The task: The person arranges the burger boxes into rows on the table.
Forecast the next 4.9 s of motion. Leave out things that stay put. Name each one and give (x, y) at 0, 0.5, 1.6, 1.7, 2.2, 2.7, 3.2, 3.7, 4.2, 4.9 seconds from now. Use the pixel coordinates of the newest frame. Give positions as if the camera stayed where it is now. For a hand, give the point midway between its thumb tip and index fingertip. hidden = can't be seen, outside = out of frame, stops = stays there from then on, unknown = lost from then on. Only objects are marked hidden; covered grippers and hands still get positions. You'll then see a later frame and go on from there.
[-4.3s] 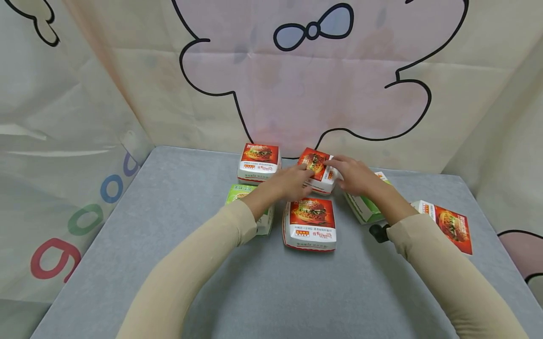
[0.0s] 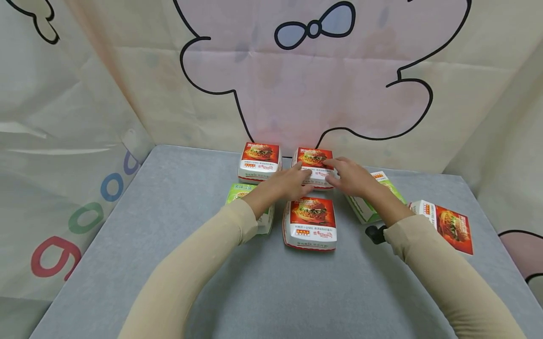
green and white burger box: (366, 204) (366, 204) (366, 204) (366, 204) (378, 199) (378, 201) (376, 203) (375, 207) (376, 210) (379, 217)
left hand: (317, 179) (317, 179) (340, 181) (345, 184) (362, 202) (372, 216) (373, 221) (374, 227) (374, 232) (374, 236)
right hand: (329, 170) (329, 171) (368, 168) (371, 170) (378, 176) (379, 182) (378, 185) (379, 189) (381, 191) (381, 198)

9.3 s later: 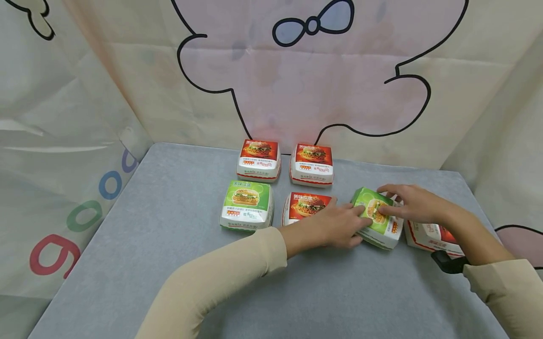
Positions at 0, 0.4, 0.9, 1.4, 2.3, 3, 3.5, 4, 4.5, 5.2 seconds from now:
left hand: (373, 234) (372, 231) (370, 228) (372, 228) (369, 227) (371, 230) (371, 230) (371, 230) (371, 227) (361, 194)
right hand: (382, 202) (378, 199) (378, 203) (381, 205) (385, 209) (387, 212) (388, 214) (390, 208) (428, 186) (455, 199)

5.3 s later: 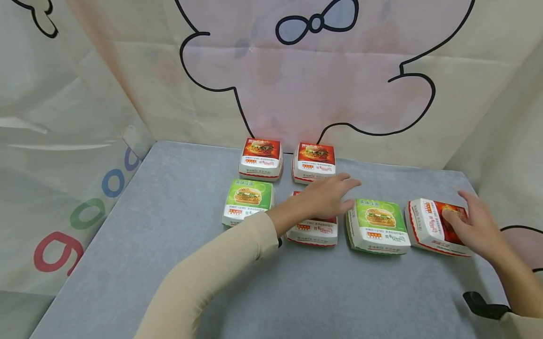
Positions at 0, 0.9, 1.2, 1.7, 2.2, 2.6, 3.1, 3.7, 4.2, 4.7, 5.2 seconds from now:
red and white burger box: (440, 227) (435, 219) (432, 213) (427, 201) (418, 191) (409, 185) (400, 181) (391, 178) (386, 177) (380, 175) (374, 175)
left hand: (362, 193) (351, 177) (350, 173) (351, 173) (352, 173) (357, 174) (362, 175) (369, 173) (372, 175) (371, 179) (373, 184)
right hand: (458, 201) (449, 197) (447, 193) (442, 182) (431, 175) (420, 169) (409, 164) (398, 160) (392, 159) (386, 159) (379, 159)

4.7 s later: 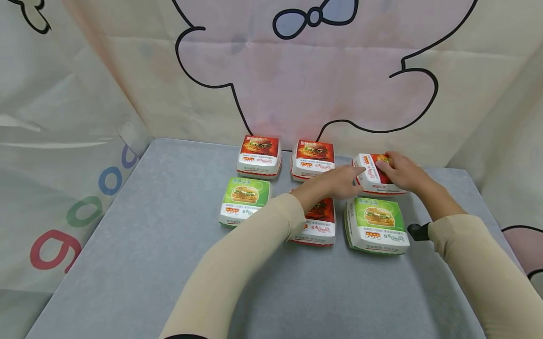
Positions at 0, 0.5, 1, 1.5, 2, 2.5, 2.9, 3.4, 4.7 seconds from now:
red and white burger box: (379, 174) (373, 175) (371, 174) (369, 174) stops
left hand: (370, 178) (373, 183) (375, 189) (375, 191) (376, 187) (373, 187) (371, 188) (370, 186) (366, 188)
right hand: (387, 157) (380, 158) (386, 156) (387, 171) (384, 172) (383, 169) (382, 167) (379, 174) (383, 174)

